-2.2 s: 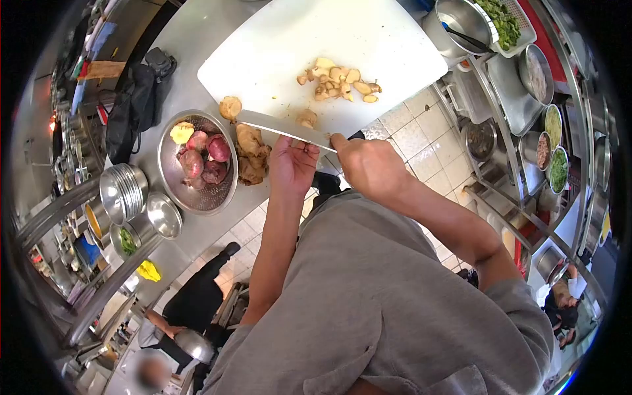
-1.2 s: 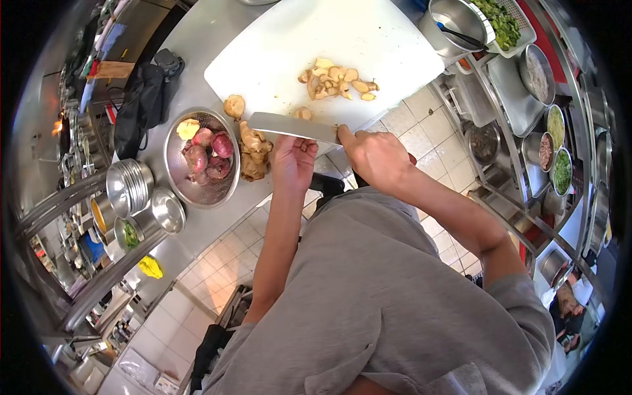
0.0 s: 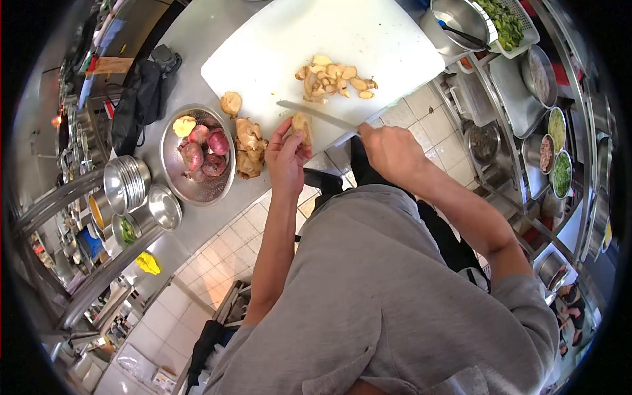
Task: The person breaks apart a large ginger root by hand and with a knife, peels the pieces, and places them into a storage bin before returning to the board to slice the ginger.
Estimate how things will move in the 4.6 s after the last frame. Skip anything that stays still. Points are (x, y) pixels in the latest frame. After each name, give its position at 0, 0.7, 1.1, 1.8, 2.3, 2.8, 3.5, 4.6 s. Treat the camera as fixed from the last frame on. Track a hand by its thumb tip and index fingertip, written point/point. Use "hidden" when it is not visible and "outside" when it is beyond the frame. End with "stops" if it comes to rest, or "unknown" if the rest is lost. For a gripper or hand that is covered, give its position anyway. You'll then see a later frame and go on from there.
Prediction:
steel cleaver knife: (324, 117) (322, 124) (325, 116) (325, 144) (308, 127) (298, 97) (296, 97) (314, 142)
long ginger piece: (302, 127) (300, 132) (301, 126) (297, 116) (297, 111) (300, 121) (303, 119) (291, 116)
left hand: (298, 132)/(293, 119) (294, 134)/(293, 121) (287, 127)/(292, 115) (282, 114)/(293, 110) (278, 115)/(294, 114) (288, 117)/(291, 112) (307, 121)/(291, 111) (277, 113)/(291, 113)
right hand: (374, 145)/(372, 137) (373, 153)/(371, 146) (365, 144)/(367, 141) (375, 171)/(370, 159) (357, 155)/(353, 139) (340, 121)/(343, 116) (329, 116)/(337, 115) (373, 169)/(359, 145)

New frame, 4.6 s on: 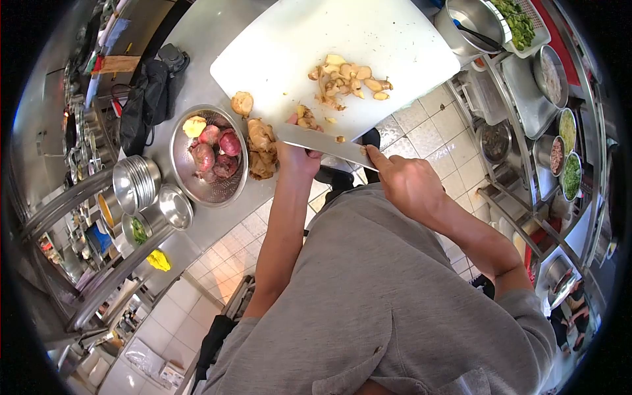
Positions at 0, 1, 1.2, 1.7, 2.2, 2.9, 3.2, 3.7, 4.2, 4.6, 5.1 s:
steel cleaver knife: (328, 145) (319, 143) (304, 125) (290, 92) (304, 142) (285, 126) (290, 121) (304, 133) (300, 118) (290, 105) (330, 99)
long ginger piece: (304, 118) (304, 116) (305, 119) (308, 126) (297, 118) (299, 116) (300, 116) (301, 114) (302, 135) (309, 140) (301, 119)
left hand: (290, 114)/(304, 114) (290, 115)/(303, 117) (292, 118)/(308, 121) (291, 116)/(311, 122) (284, 112)/(290, 111) (287, 115)/(293, 113) (293, 113)/(303, 114) (291, 116)/(297, 114) (289, 120)/(295, 119) (295, 124)/(302, 124) (299, 123)/(291, 113)
right hand: (387, 174)/(374, 149) (379, 170)/(364, 143) (363, 153)/(349, 127) (338, 122)/(328, 103) (366, 167)/(348, 136) (343, 146)/(332, 130) (348, 142)/(337, 124) (365, 153)/(351, 129) (349, 141)/(345, 137) (334, 131)/(334, 128) (357, 128)/(364, 129)

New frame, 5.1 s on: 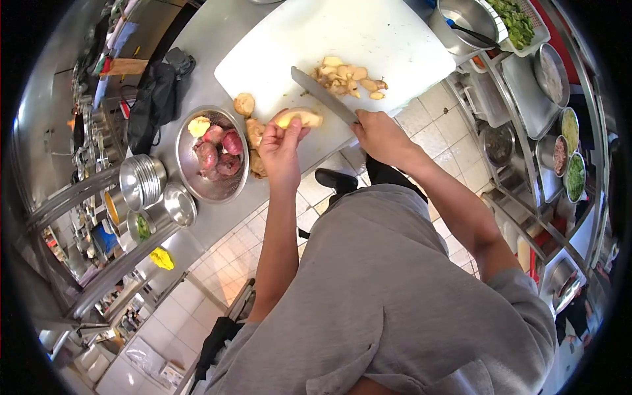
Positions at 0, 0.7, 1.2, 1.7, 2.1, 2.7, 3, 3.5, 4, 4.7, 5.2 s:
steel cleaver knife: (327, 99) (319, 110) (309, 112) (311, 98) (312, 104) (306, 106) (308, 97) (288, 132) (313, 106) (298, 133) (294, 137)
long ginger piece: (298, 118) (308, 122) (300, 129) (307, 125) (313, 127) (315, 126) (301, 117) (291, 112) (289, 132) (298, 143) (299, 148)
left hand: (296, 122)/(289, 112) (315, 124)/(302, 118) (310, 130)/(300, 121) (315, 133)/(305, 126) (317, 138)/(311, 129) (320, 135)/(316, 127) (290, 109)/(293, 103) (273, 108)/(294, 100) (268, 110)/(291, 113) (278, 115)/(291, 118) (278, 118)/(292, 121)
right hand: (353, 126)/(360, 128) (364, 143)/(362, 138) (353, 138)/(358, 135) (346, 124)/(352, 125) (347, 128)/(353, 127) (350, 129)/(352, 128) (340, 128)/(348, 132) (354, 145)/(330, 116) (369, 128)/(352, 101) (366, 139)/(346, 113) (358, 141)/(341, 119)

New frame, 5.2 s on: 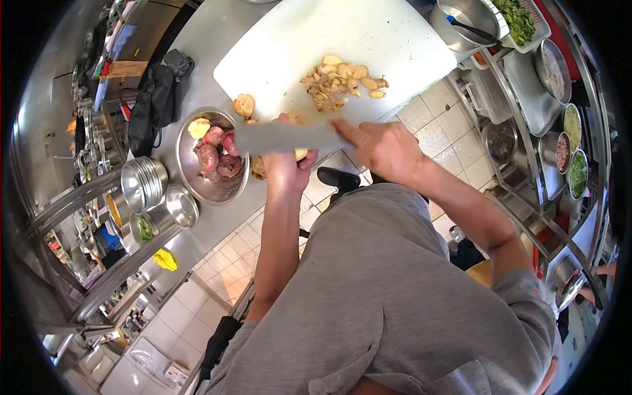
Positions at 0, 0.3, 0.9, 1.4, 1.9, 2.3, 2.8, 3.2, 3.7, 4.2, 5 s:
steel cleaver knife: (294, 137) (296, 137) (314, 119) (339, 91) (333, 123) (342, 104) (341, 131) (319, 110) (321, 132) (309, 121) (319, 132)
long ginger piece: (299, 148) (297, 146) (293, 146) (206, 125) (214, 132) stops
small round ginger piece: (244, 105) (244, 105) (244, 105) (244, 105) (252, 96) (316, 117) (317, 125) (319, 123) (316, 128) stops
left hand: (278, 118)/(292, 122) (273, 115)/(290, 119) (271, 128)/(289, 134) (221, 130)/(212, 127) (252, 99)/(243, 83) (324, 131)/(317, 117) (326, 136)/(319, 127) (326, 135)/(318, 125) (320, 138)/(309, 128) stops
right hand: (359, 141)/(341, 118) (362, 150)/(340, 124) (366, 138)/(349, 118) (373, 121)/(367, 107) (366, 146)/(373, 146) (369, 132)/(377, 134) (381, 162)/(388, 160) (353, 133)/(361, 133) (378, 158)/(377, 151) (362, 142)/(361, 137) (378, 156)/(374, 147)

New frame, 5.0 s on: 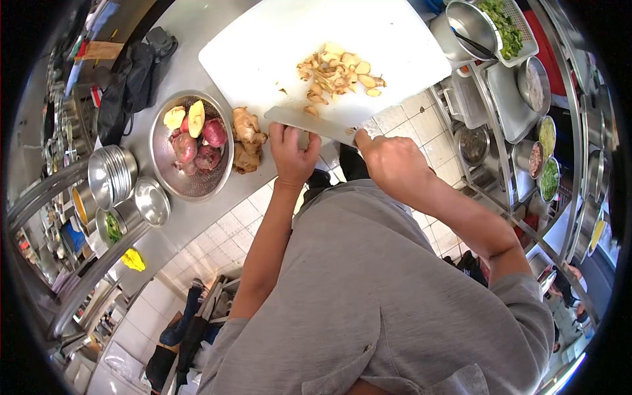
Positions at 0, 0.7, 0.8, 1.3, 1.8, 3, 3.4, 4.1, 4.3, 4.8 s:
steel cleaver knife: (316, 125) (291, 111) (301, 121) (293, 98) (302, 95) (301, 111) (300, 118) (301, 98) (303, 91) (307, 119)
right hand: (376, 155)/(373, 145) (344, 138)/(342, 129) (354, 150)/(352, 141) (340, 125)/(340, 118) (337, 119)/(345, 119) (352, 134)/(356, 130) (358, 143)/(356, 135) (330, 126)/(339, 127) (335, 118)/(344, 119) (366, 145)/(366, 137)

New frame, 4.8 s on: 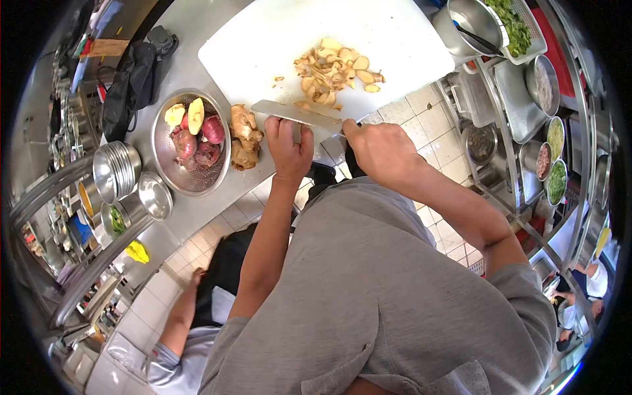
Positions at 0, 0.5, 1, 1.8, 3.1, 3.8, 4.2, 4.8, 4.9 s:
steel cleaver knife: (302, 117) (283, 96) (299, 95) (304, 86) (283, 96) (285, 96) (296, 103) (297, 108) (298, 109)
right hand: (362, 142)/(362, 135) (328, 117)/(328, 116) (343, 119)/(344, 120) (335, 115)/(342, 118) (326, 123)/(329, 119) (321, 115)/(329, 115) (344, 138)/(346, 135) (350, 144)/(350, 139) (350, 145)/(350, 140)

